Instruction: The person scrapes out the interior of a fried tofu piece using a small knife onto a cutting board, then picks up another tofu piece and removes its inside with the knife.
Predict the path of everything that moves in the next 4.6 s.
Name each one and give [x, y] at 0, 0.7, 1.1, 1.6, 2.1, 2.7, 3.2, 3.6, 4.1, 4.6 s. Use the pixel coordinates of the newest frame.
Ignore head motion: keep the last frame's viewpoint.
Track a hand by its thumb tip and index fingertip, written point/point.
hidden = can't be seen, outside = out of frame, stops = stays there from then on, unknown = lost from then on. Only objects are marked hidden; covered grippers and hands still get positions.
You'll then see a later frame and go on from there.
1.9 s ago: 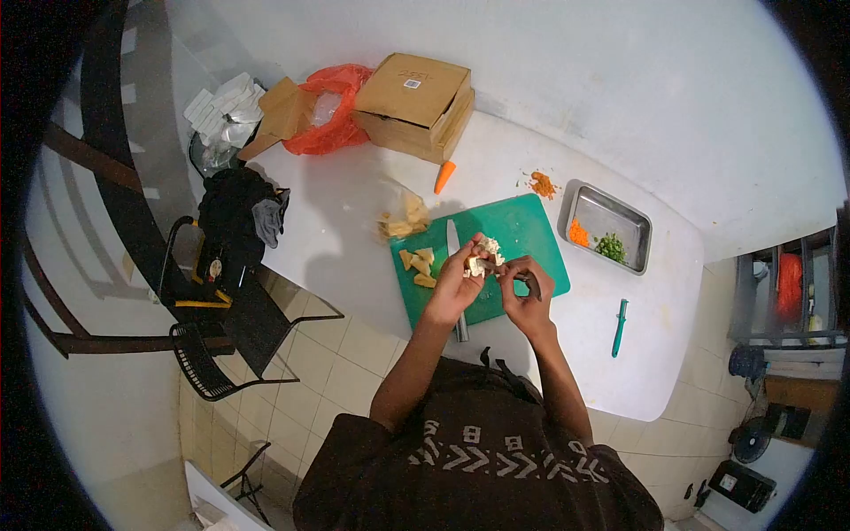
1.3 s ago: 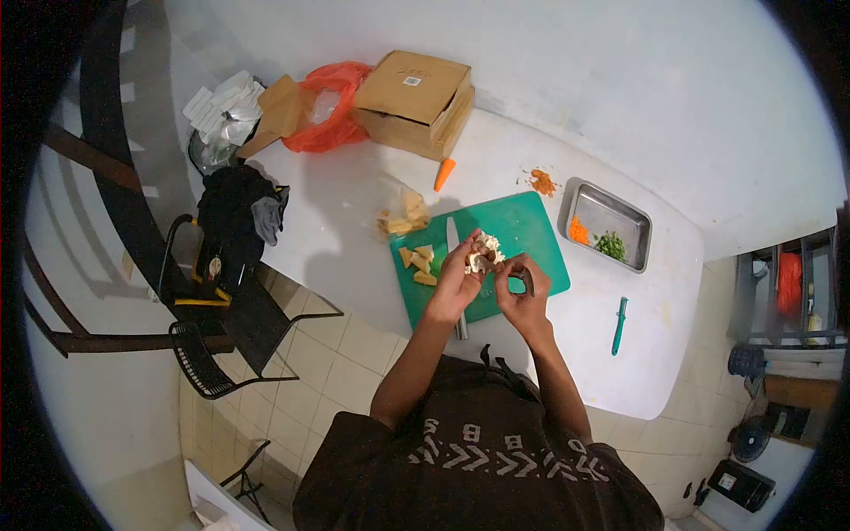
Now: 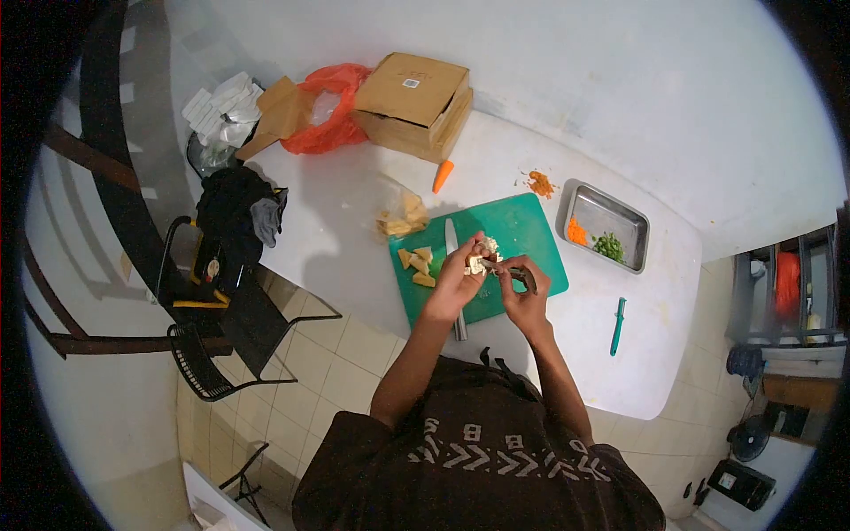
small metal knife: [509, 272] [519, 283] [522, 277] [524, 269] [525, 264] [525, 260] [527, 267] [527, 268] [527, 261] [518, 266]
fried tofu piece: [474, 265] [481, 265] [483, 259] [485, 253] [487, 252] [490, 252] [493, 253] [491, 252] [489, 250] [488, 244]
left hand: [470, 239]/[481, 236] [482, 236]/[494, 236] [483, 236]/[498, 235] [488, 228]/[500, 228] [490, 227]/[502, 229] [493, 228]/[502, 228] [498, 229]/[506, 230] [498, 229]/[506, 229] [495, 228]/[504, 229] [482, 216]/[493, 213]
right hand: [502, 270]/[504, 267] [509, 279]/[504, 272] [511, 275]/[501, 263] [515, 269]/[505, 257] [519, 265]/[510, 253] [517, 261]/[514, 254] [518, 266]/[514, 255] [519, 268]/[514, 257] [517, 261]/[516, 254] [512, 263]/[513, 260]

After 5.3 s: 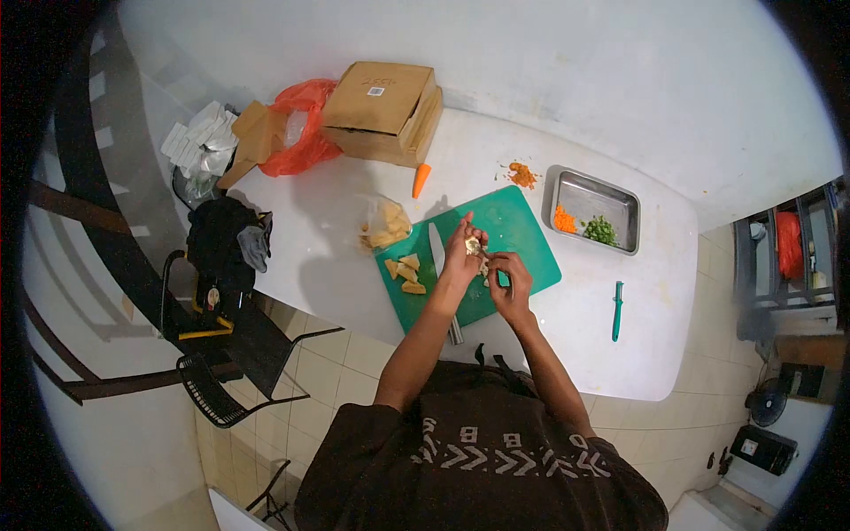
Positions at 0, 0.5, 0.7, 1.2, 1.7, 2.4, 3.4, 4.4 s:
left hand: [461, 217]/[471, 212] [461, 217]/[470, 212] [460, 218]/[470, 212] [461, 217]/[472, 211] [464, 218]/[475, 217] [465, 223]/[477, 224] [476, 222]/[486, 224] [448, 217]/[463, 210]

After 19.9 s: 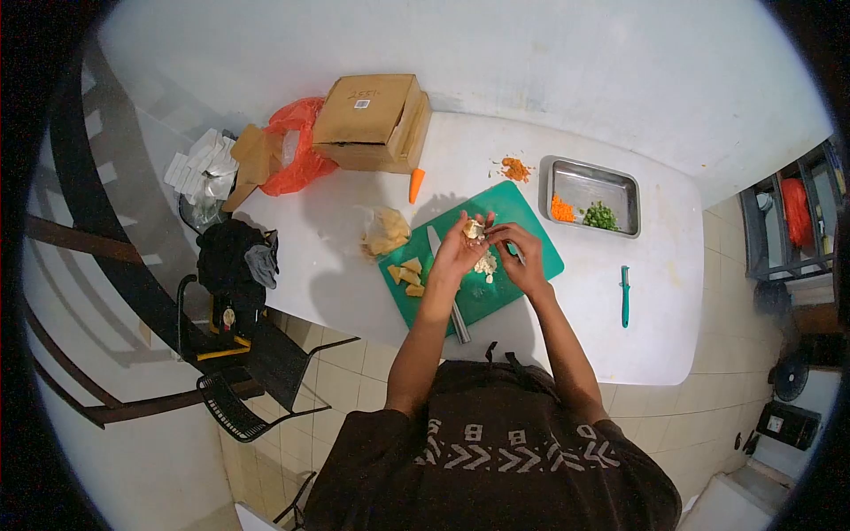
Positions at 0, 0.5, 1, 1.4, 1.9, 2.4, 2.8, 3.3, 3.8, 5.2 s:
right hand: [498, 243]/[495, 240] [496, 243]/[495, 242] [501, 240]/[502, 240] [498, 244]/[498, 242] [506, 243]/[504, 242] [501, 244]/[499, 241] [501, 239]/[499, 237] [497, 240]/[492, 232] [492, 247]/[487, 238] [512, 258]/[506, 251]

